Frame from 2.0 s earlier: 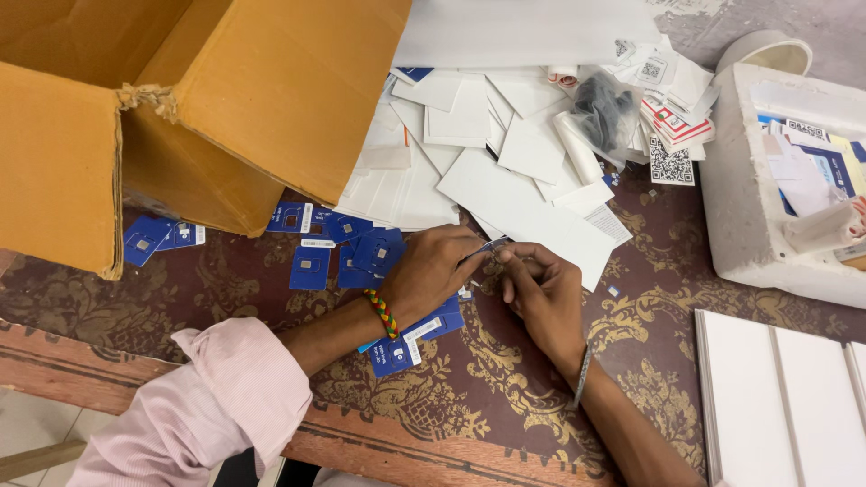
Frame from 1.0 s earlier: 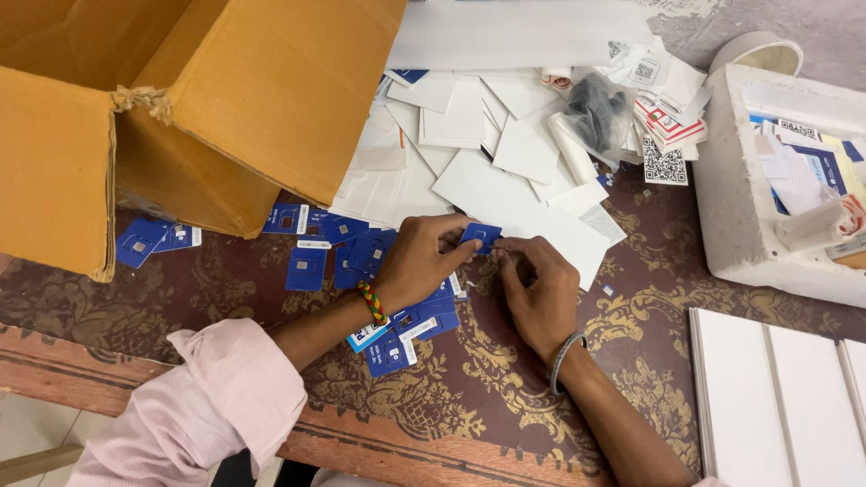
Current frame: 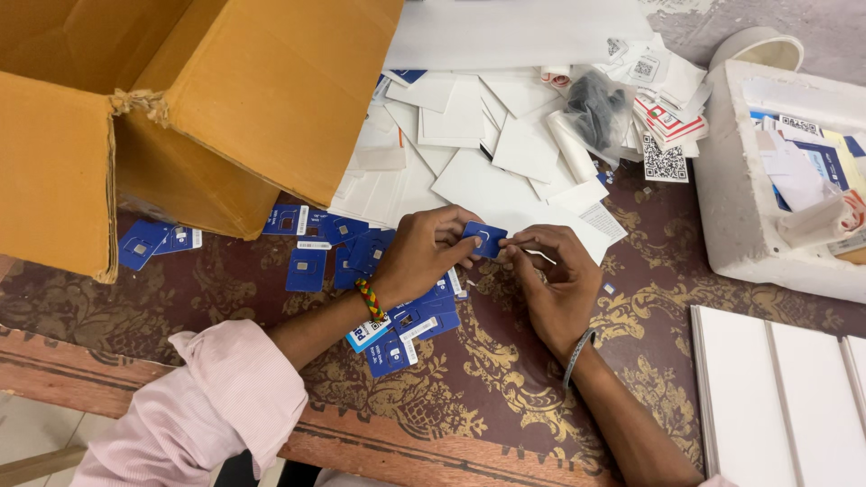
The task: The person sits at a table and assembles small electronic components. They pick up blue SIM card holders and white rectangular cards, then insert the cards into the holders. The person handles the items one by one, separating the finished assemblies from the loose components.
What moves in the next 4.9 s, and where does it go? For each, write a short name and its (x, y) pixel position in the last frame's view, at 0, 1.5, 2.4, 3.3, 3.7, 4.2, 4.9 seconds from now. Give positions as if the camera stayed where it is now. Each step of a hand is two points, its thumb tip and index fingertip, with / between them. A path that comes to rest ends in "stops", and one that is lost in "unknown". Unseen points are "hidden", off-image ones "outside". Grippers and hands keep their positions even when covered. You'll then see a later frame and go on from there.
blue SIM card holder: (483, 241) (480, 251) (477, 253) (480, 253) (479, 251) (477, 255) (485, 262)
tiny SIM chip: (503, 242) (493, 245) (487, 250) (492, 249) hidden hidden hidden
left hand: (477, 240)/(480, 230) (478, 247)/(475, 229) (477, 246)/(474, 230) (481, 248)/(484, 232) (481, 250)/(487, 231) (481, 259)/(488, 223) (486, 267)/(494, 216)
right hand: (515, 250)/(518, 236) (499, 252)/(503, 241) (493, 257)/(497, 249) (496, 257)/(501, 247) (499, 259)/(501, 252) (506, 251)/(502, 240) (502, 250)/(501, 241)

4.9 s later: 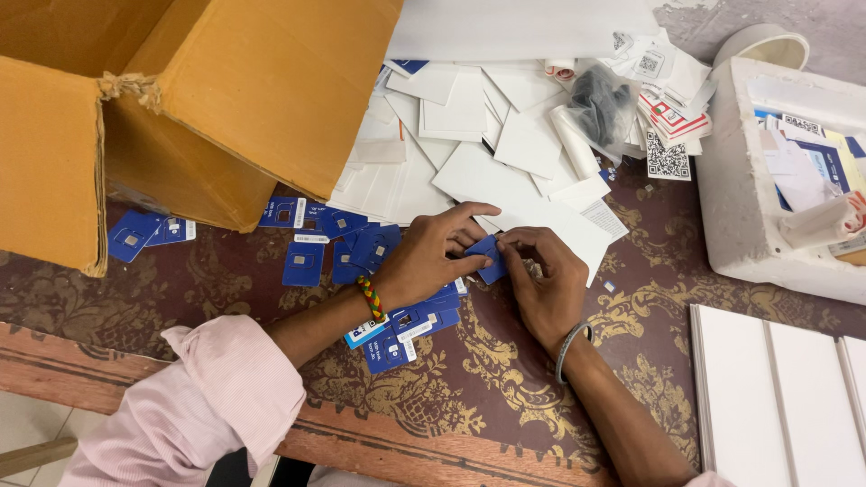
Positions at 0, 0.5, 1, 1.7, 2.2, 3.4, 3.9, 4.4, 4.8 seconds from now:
left hand: (489, 263)/(498, 211) (483, 246)/(488, 231) (479, 251)/(483, 235) (479, 242)/(485, 234) (479, 243)/(483, 236) stops
right hand: (505, 246)/(504, 237) (522, 239)/(524, 228) (518, 241)/(521, 231) (505, 248)/(508, 236) (503, 248)/(505, 238) (500, 251)/(501, 246) (498, 254)/(502, 246) (498, 257)/(500, 249) (505, 250)/(507, 243)

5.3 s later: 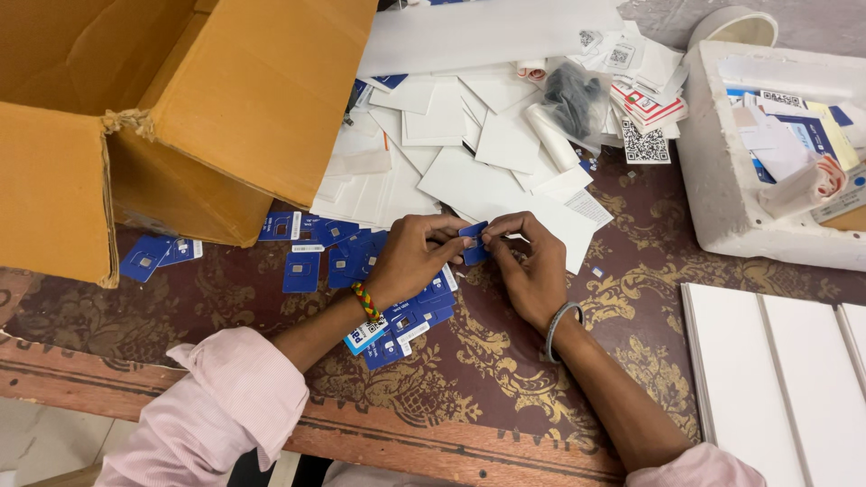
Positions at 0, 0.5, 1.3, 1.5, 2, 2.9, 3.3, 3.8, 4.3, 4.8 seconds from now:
tiny SIM chip: hidden (497, 229) (474, 237) (475, 237) (475, 241) (473, 247) (475, 248) hidden hidden hidden
right hand: (489, 240)/(491, 234) (513, 231)/(508, 222) (481, 241)/(479, 239) stops

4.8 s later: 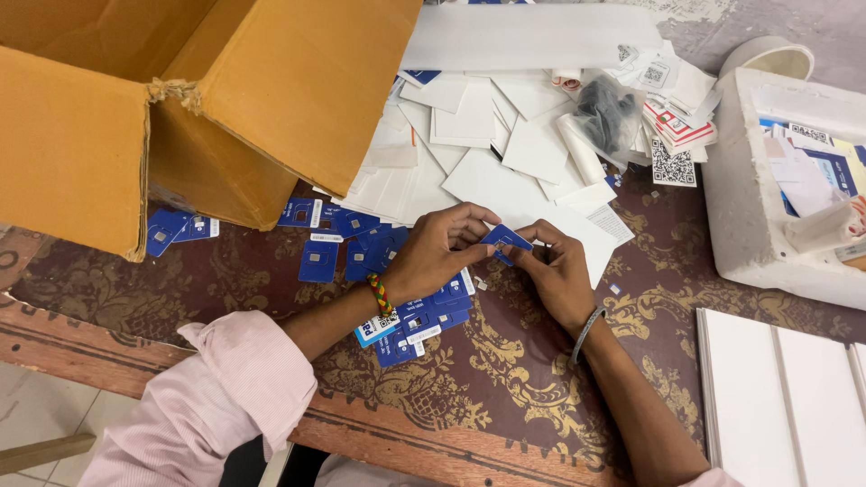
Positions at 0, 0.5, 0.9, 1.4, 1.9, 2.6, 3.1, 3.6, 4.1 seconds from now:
blue SIM card holder: (505, 245) (505, 245) (503, 244) (479, 212) (479, 214) (474, 205) (479, 219) (478, 207) (489, 223)
tiny SIM chip: hidden hidden hidden (482, 285) (482, 285) (482, 285) (483, 284) (479, 281) (506, 250)
left hand: (492, 249)/(497, 225) (495, 251)/(502, 220) (492, 246)/(491, 241) (475, 213)/(475, 202) (472, 216)/(468, 188) (473, 215)/(464, 186) (477, 226)/(466, 181) (473, 218)/(467, 191) (485, 234)/(484, 205)
right hand: (506, 250)/(501, 246) (510, 249)/(503, 251) (501, 251)/(500, 249) (497, 262)/(504, 252) (485, 292)/(479, 278) (509, 283)/(495, 262) (491, 292)/(484, 276) (490, 291)/(489, 276) (513, 248)/(505, 245)

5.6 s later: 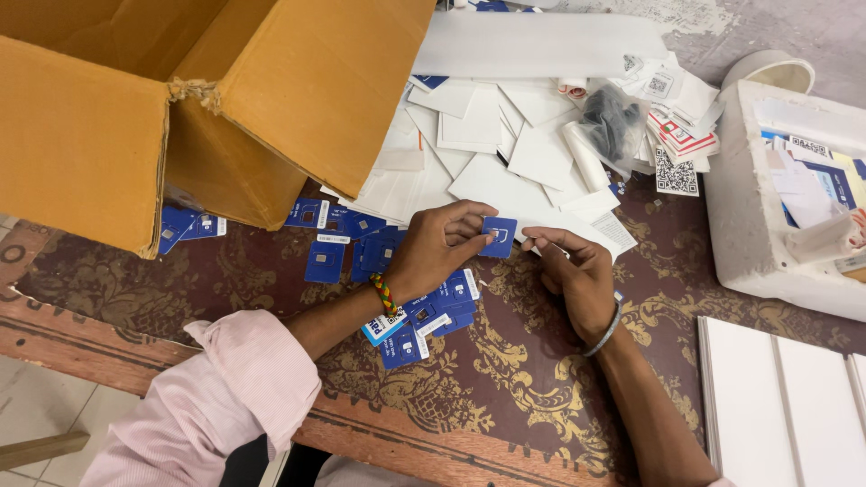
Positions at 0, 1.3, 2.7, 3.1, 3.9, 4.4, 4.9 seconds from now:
blue SIM card holder: (497, 237) (504, 247) (505, 250) (507, 252) stops
tiny SIM chip: (528, 243) (507, 248) hidden hidden hidden hidden hidden
left hand: (490, 240)/(495, 215) (495, 255)/(501, 234) (495, 251)/(501, 229) (494, 250)/(505, 230) (492, 257)/(507, 235) (493, 256)/(505, 236) (495, 256)/(504, 228)
right hand: (543, 243)/(526, 234) (518, 251)/(517, 245) (509, 253)/(508, 249) (511, 253)/(507, 247) (509, 256)/(505, 252) (507, 259)/(502, 254) (504, 262)/(505, 261)

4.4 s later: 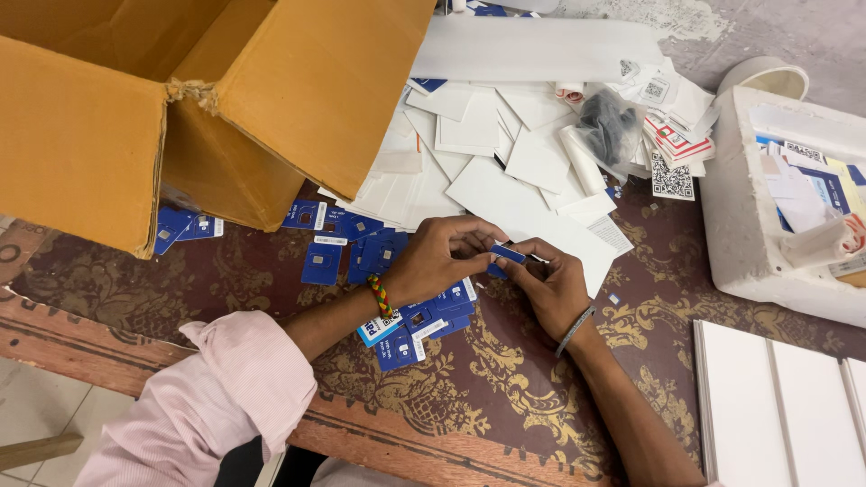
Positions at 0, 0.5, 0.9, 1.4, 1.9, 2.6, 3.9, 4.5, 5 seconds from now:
left hand: (491, 259)/(503, 240) (493, 259)/(502, 232) (493, 260)/(503, 231) (497, 262)/(502, 230) (493, 253)/(495, 219) (495, 257)/(498, 237) (494, 262)/(488, 257) (500, 266)/(509, 257) (495, 266)/(503, 259)
right hand: (505, 262)/(500, 258) (502, 266)/(503, 265) (505, 265)/(502, 262) (507, 261)/(503, 262) (513, 262)/(506, 257) (521, 261)/(512, 260) (527, 258)/(512, 268) (526, 261)/(516, 266) (508, 280)/(503, 265)

